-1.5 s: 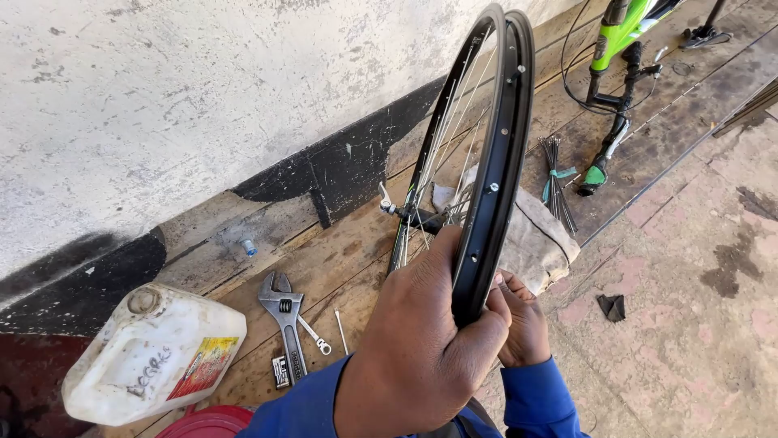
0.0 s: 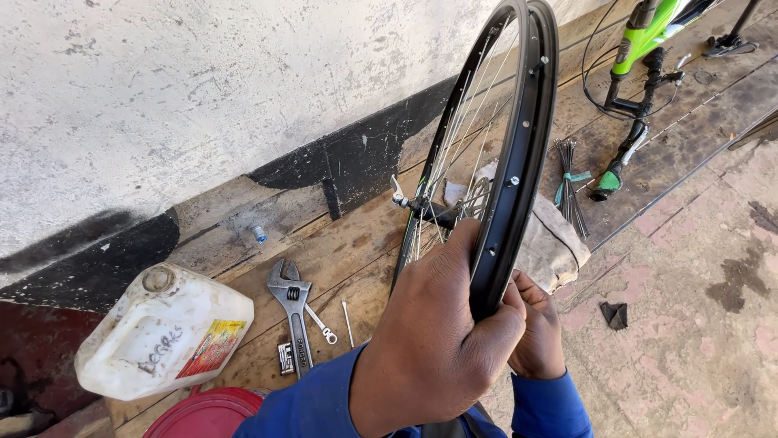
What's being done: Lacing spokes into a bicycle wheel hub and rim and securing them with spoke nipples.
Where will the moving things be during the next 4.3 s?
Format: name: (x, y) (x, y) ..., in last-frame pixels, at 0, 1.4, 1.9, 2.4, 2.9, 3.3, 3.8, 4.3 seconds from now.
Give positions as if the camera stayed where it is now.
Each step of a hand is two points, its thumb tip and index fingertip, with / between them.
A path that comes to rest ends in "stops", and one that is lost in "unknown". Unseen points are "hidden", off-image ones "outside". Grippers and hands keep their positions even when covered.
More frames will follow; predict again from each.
black bicycle wheel: (474, 195) (504, 184) (509, 184) (505, 184) (502, 184) (500, 183) (495, 183) (495, 187)
silver spoke nipple: hidden (507, 282) (508, 278) (509, 274) hidden hidden hidden (532, 252)
left hand: (509, 292)/(488, 287) (504, 286)/(517, 280) (511, 288)/(520, 281) (516, 283)/(507, 277) (517, 282)/(500, 276) (516, 281)/(502, 278) (513, 281)/(499, 276) (516, 282)/(504, 272)
right hand: (498, 284)/(490, 281) (505, 295)/(502, 287) (509, 286)/(505, 282) (507, 281)/(499, 262) (504, 284)/(499, 280) (495, 288)/(502, 286) (505, 290)/(499, 282) (543, 255)/(534, 249)

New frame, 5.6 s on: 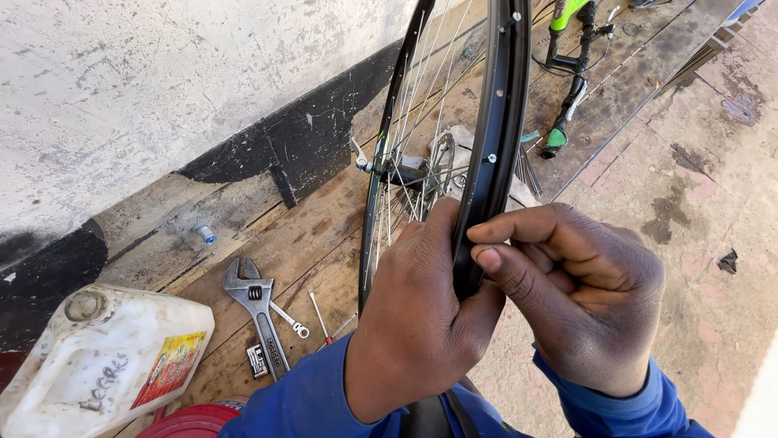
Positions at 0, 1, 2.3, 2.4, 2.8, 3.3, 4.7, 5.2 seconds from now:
black bicycle wheel: (442, 168) (442, 170) (429, 170) stops
left hand: (501, 261)/(469, 252) (483, 273)/(475, 246) (480, 269)/(463, 251) (477, 273)/(467, 248) (476, 266)/(464, 247) (478, 271)/(469, 249) (479, 267)/(469, 249) (473, 276)/(466, 249)
right hand: (482, 247)/(483, 236) (482, 240)/(479, 239) (464, 230)/(483, 234) (459, 231)/(483, 230) (470, 236)/(469, 219) (467, 232)/(488, 241) (480, 244)/(478, 246) (465, 245)/(476, 229)

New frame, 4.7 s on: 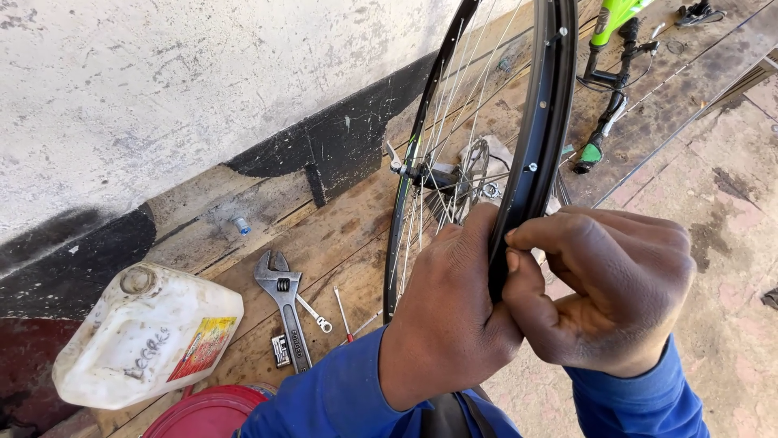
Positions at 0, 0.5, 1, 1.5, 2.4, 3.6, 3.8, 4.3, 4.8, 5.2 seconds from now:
black bicycle wheel: (474, 176) (475, 175) (473, 174) (469, 170) (555, 86) (555, 99) (605, 77) (704, 48) (707, 70) (694, 65)
beige cloth rag: (492, 168) (492, 168) (492, 168) (492, 168) (528, 186) (619, 101) stops
silver spoke nipple: hidden (509, 243) (508, 242) (491, 238) (527, 182) (596, 156) (605, 153) (695, 99) (732, 131) hidden
left hand: (519, 271)/(508, 253) (512, 278)/(505, 252) (508, 283)/(500, 245) (503, 279)/(500, 261) (542, 210)/(561, 201) (546, 191)/(538, 177) (637, 154)/(626, 158) (711, 128)/(729, 120) (737, 156)/(752, 145) (730, 158)/(713, 155)
right hand: (523, 247)/(519, 249) (507, 247)/(519, 233) (500, 242)/(525, 251) (573, 232)/(597, 228) (538, 153)/(546, 150) (570, 111)/(579, 119) (586, 111)/(584, 116) (632, 247)/(635, 252) (676, 203)/(659, 199) (732, 141)/(741, 115)

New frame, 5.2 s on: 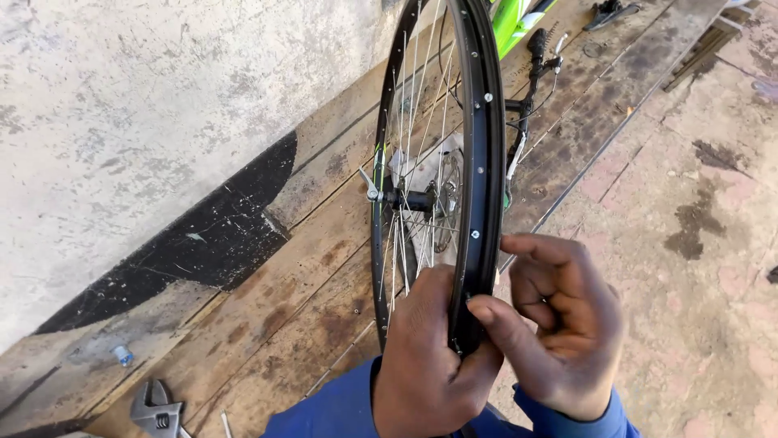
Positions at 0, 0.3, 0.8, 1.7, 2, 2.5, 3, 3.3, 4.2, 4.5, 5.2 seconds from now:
black bicycle wheel: (438, 195) (410, 205) (388, 218) (374, 232) (370, 228) (362, 242) (364, 241) (346, 256) (364, 252) stops
left hand: (488, 321)/(475, 312) (449, 329)/(443, 318) (426, 350)/(429, 344) (371, 431)/(374, 368) (390, 324)/(367, 279) (410, 349)/(410, 281) (426, 348)/(421, 292) (423, 368)/(424, 310) (394, 354)/(405, 283) (397, 351)/(401, 293) (401, 349)/(409, 301)
right hand: (487, 299)/(510, 249) (443, 316)/(471, 267) (419, 352)/(418, 342) (373, 296)/(381, 279) (393, 270)/(384, 271) (403, 307)/(415, 310) (417, 312)/(400, 286) (415, 308)/(396, 281) (427, 289)/(418, 279) (436, 322)/(426, 307) (427, 326)/(426, 321)

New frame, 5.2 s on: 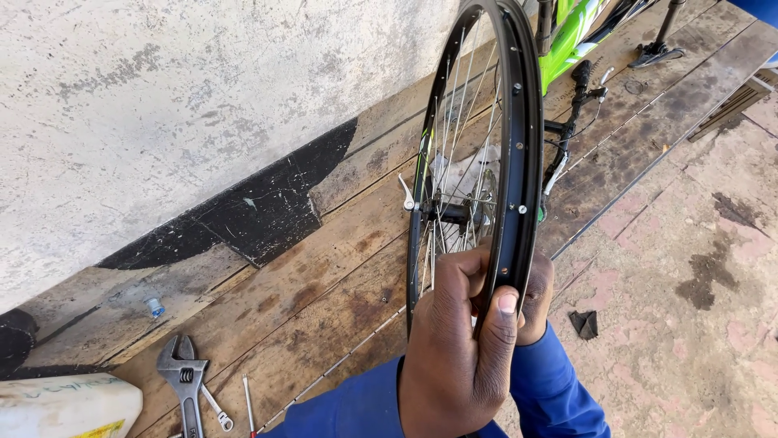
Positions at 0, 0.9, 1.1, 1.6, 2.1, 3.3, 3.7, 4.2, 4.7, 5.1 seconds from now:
silver spoke nipple: hidden hidden hidden hidden hidden hidden (570, 287) (534, 286) (512, 282) (511, 282)
left hand: (508, 293)/(503, 262) (508, 297)/(508, 256) (509, 294)/(508, 262) (507, 297)/(505, 259) (518, 299)/(529, 261) (517, 293)/(528, 285) (528, 302)/(537, 275) (499, 325)/(532, 282) (499, 340)/(533, 268) (500, 344)/(535, 276)
right hand: (507, 292)/(487, 298) (528, 322)/(473, 285) (526, 324)/(472, 286) (527, 322)/(476, 277) (531, 321)/(480, 271) (539, 288)/(541, 278) (564, 287)/(586, 282) (527, 291)/(547, 286) (515, 287)/(523, 283) (523, 291)/(520, 288)

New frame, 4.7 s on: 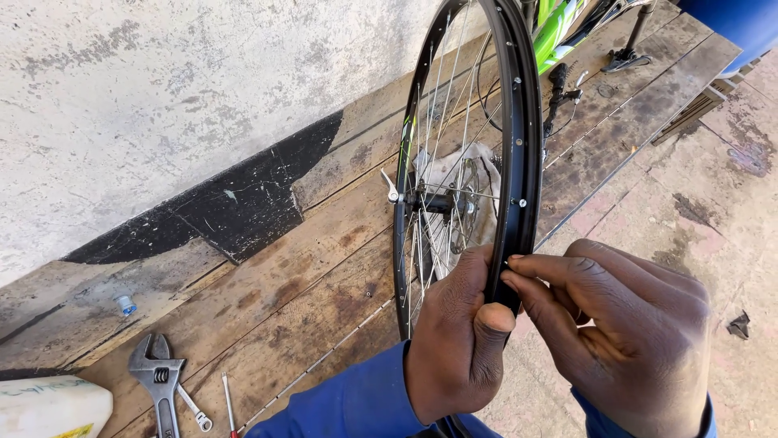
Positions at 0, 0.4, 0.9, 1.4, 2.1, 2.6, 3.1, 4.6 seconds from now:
left hand: (502, 314)/(527, 251) (503, 317)/(530, 258) (500, 316)/(525, 257) (501, 311)/(525, 261) (500, 316)/(526, 258) (504, 321)/(527, 260) (504, 317)/(524, 259) (509, 323)/(528, 273)
right hand: (512, 267)/(519, 264) (519, 271)/(516, 268) (504, 265)/(519, 274) (511, 256)/(522, 270) (506, 262)/(521, 279) (510, 270)/(519, 280) (497, 275)/(522, 278) (496, 288)/(528, 289)

